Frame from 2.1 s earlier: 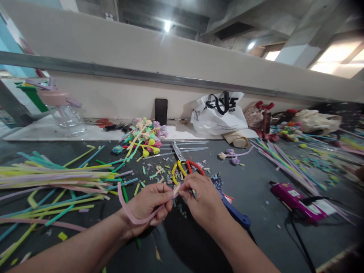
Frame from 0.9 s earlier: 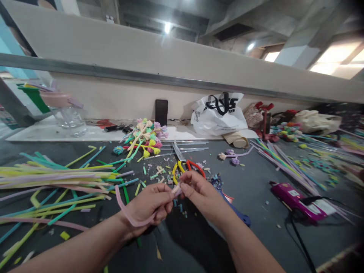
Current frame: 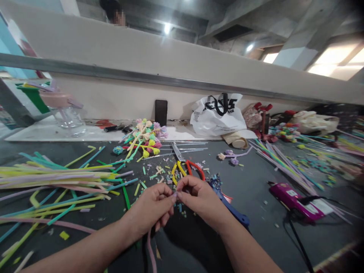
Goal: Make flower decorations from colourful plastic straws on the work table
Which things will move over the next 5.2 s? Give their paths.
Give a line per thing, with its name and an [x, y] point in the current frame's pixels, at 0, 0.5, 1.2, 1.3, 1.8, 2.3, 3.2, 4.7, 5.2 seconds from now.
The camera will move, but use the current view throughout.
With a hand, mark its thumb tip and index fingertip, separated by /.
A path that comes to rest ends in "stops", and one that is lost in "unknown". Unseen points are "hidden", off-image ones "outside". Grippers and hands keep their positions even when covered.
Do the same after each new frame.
pink fuzzy straw with lilac bud: [150, 235] [177, 194] [178, 191] [177, 191] [176, 195] [164, 225] [169, 226] [152, 236] [153, 231]
left hand: [178, 194]/[172, 203] [180, 193]/[173, 193] [179, 188]/[172, 195] [180, 188]/[173, 195] [180, 192]/[175, 199] [179, 205]/[181, 208] [180, 195]/[179, 203] [170, 190]/[170, 195] [168, 187]/[171, 192]
right hand: [178, 193]/[177, 191] [175, 191]/[177, 190] [174, 191]/[176, 186] [176, 188]/[178, 187] [179, 187]/[178, 184] [184, 196]/[183, 192] [182, 194]/[181, 190] unknown

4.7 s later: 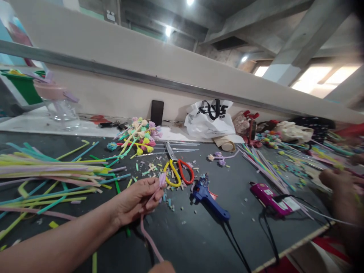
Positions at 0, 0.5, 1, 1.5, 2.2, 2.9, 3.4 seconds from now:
left hand: [161, 184]/[162, 188] [160, 181]/[162, 186] [160, 180]/[163, 187] [165, 183]/[165, 191] [167, 185]/[166, 201] [169, 190]/[170, 200] [167, 186]/[172, 198]

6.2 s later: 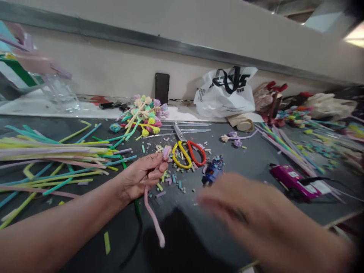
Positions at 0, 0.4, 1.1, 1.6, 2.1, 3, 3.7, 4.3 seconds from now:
pink fuzzy straw with lilac bud: [147, 200] [148, 199] [149, 197] [148, 198] [147, 194] [150, 197] [150, 195] [149, 193]
scissors with red and yellow handles: [185, 147] [183, 144] [197, 129] [201, 129] stops
blue glue gun: [214, 173] [214, 173] [214, 173] [214, 173] [214, 173] [214, 173] [214, 173] [242, 181]
left hand: [164, 158]/[165, 163] [165, 158]/[165, 164] [168, 158]/[167, 165] [166, 158]/[163, 167] [158, 153]/[161, 157] [164, 156]/[166, 164] [165, 158]/[166, 167] [165, 159]/[166, 167]
right hand: [201, 180]/[193, 178] [188, 157]/[193, 155] [203, 142]/[202, 140] [200, 156]/[194, 154] [179, 158]/[171, 154] [183, 160]/[176, 161] [247, 176]/[240, 173] [252, 197]/[247, 174]

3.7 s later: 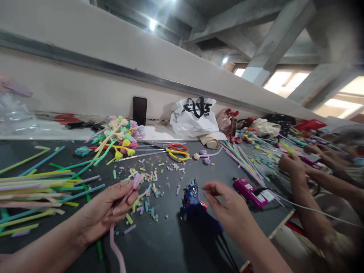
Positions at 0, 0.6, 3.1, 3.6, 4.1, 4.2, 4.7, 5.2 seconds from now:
pink fuzzy straw with lilac bud: [112, 231] [111, 229] [109, 238] [108, 239] [109, 230] [110, 227] [113, 228] [110, 233]
blue glue gun: [199, 213] [204, 199] hidden [207, 196] [212, 197] stops
left hand: [133, 184]/[133, 194] [134, 185]/[134, 194] [137, 187]/[137, 195] [135, 186]/[133, 194] [135, 185]/[134, 192] [136, 185]/[135, 192] [139, 185]/[140, 194] [141, 186]/[140, 195]
right hand: [208, 193]/[203, 191] [214, 212]/[209, 190] unknown

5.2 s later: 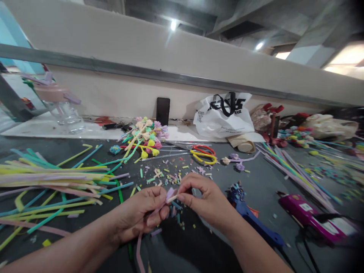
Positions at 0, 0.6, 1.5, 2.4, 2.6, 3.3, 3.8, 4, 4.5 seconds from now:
pink fuzzy straw with lilac bud: [140, 238] [139, 243] [142, 245] [143, 248] [141, 248] [156, 241] [184, 248] [178, 249] [176, 260]
left hand: [168, 192]/[168, 202] [171, 200]/[166, 209] [176, 204]/[169, 215] [177, 205]/[173, 214] [177, 208]/[174, 217] [175, 209]/[180, 223] [183, 216]/[192, 236] [186, 225]/[195, 241] [183, 223]/[194, 235]
right hand: [180, 195]/[182, 198] [181, 200]/[182, 204] [184, 200]/[183, 206] [179, 205]/[174, 196] [176, 207]/[175, 204] [190, 210]/[182, 197] [196, 210]/[190, 205] [198, 214]/[193, 208] [198, 227]/[190, 217]

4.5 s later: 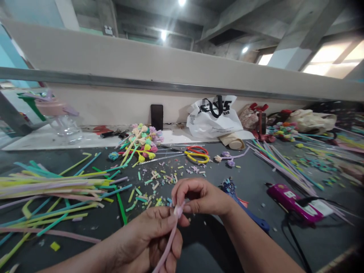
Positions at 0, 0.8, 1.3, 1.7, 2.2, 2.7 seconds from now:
pink fuzzy straw with lilac bud: [170, 241] [167, 239] [169, 238] [168, 235] [167, 232] [170, 240]
left hand: [176, 212]/[186, 221] [171, 206]/[179, 217] [176, 208]/[177, 221] [171, 206]/[180, 220] [176, 209]/[177, 218] [178, 222]/[181, 230]
right hand: [187, 211]/[181, 205] [176, 206]/[174, 204] [174, 211]/[173, 207] [177, 209]/[176, 205] [179, 210]/[177, 205] [196, 167]/[192, 165]

